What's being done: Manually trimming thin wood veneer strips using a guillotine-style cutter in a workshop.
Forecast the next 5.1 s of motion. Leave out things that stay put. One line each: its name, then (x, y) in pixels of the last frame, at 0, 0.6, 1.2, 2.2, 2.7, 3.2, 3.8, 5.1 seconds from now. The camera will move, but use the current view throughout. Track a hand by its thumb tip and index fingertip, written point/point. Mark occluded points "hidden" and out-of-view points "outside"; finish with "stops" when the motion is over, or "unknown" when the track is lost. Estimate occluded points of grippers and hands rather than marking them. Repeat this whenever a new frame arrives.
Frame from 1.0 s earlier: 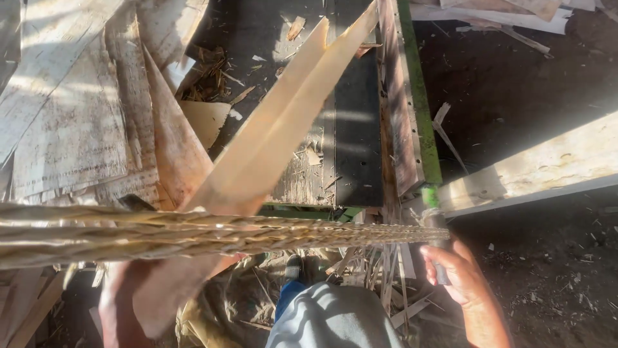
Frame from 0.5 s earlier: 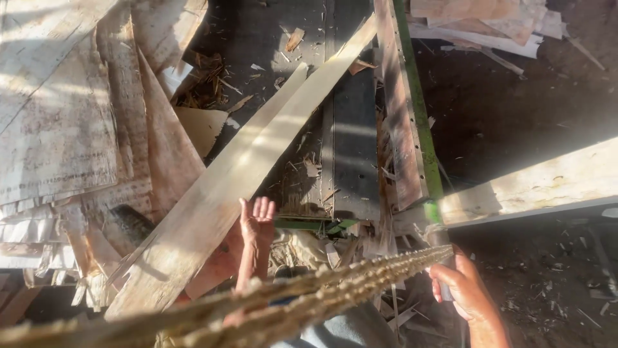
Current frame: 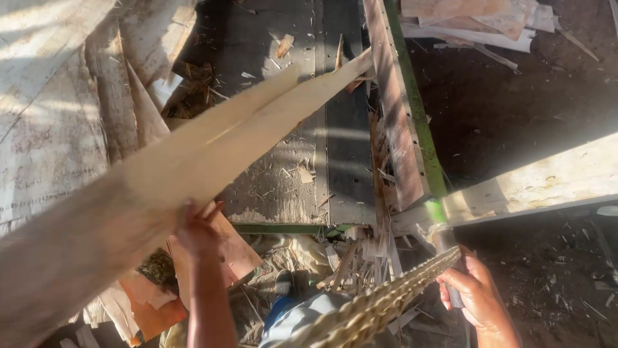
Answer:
long pale veneer strips: (188, 169) (219, 129) (228, 133) (281, 122) (277, 123) (280, 128) (274, 118) (354, 120)
green cutter blade arm with handle: (413, 126) (405, 131) (386, 139) (403, 132) (402, 125) (406, 128) (399, 130) (411, 116)
left hand: (189, 201)/(194, 196) (218, 143)/(220, 140) (220, 143)/(218, 140) (273, 197)/(247, 179) (261, 183)/(233, 176) (265, 178)/(237, 171) (259, 185)/(243, 179) (345, 190)/(339, 187)
right hand: (441, 269)/(438, 256) (412, 266)/(417, 248) (399, 264)/(410, 245) (423, 258)/(425, 242) (419, 250)/(424, 238) (422, 252)/(426, 234) (265, 224)/(265, 224) (433, 245)/(429, 218)

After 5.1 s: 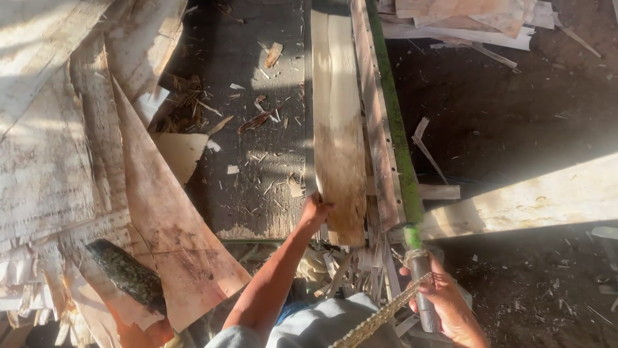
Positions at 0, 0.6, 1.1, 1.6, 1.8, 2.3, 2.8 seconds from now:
long pale veneer strips: (339, 130) (343, 128) (323, 142) (312, 162) (301, 170) (306, 175) (342, 173)
green cutter blade arm with handle: (391, 135) (378, 142) (381, 146) (397, 169) (396, 171) (392, 196) (392, 196)
left hand: (333, 206)/(328, 203) (336, 199)/(328, 198) (310, 220)/(305, 217) (285, 256)/(282, 247) (266, 264)/(263, 255) (259, 229)/(287, 239) (320, 247)/(314, 227)
right hand: (416, 285)/(417, 246) (379, 286)/(390, 267) (387, 280)/(397, 265) (401, 288)/(410, 275) (401, 288)/(409, 275) (376, 302)/(372, 275) (339, 297)/(330, 287)

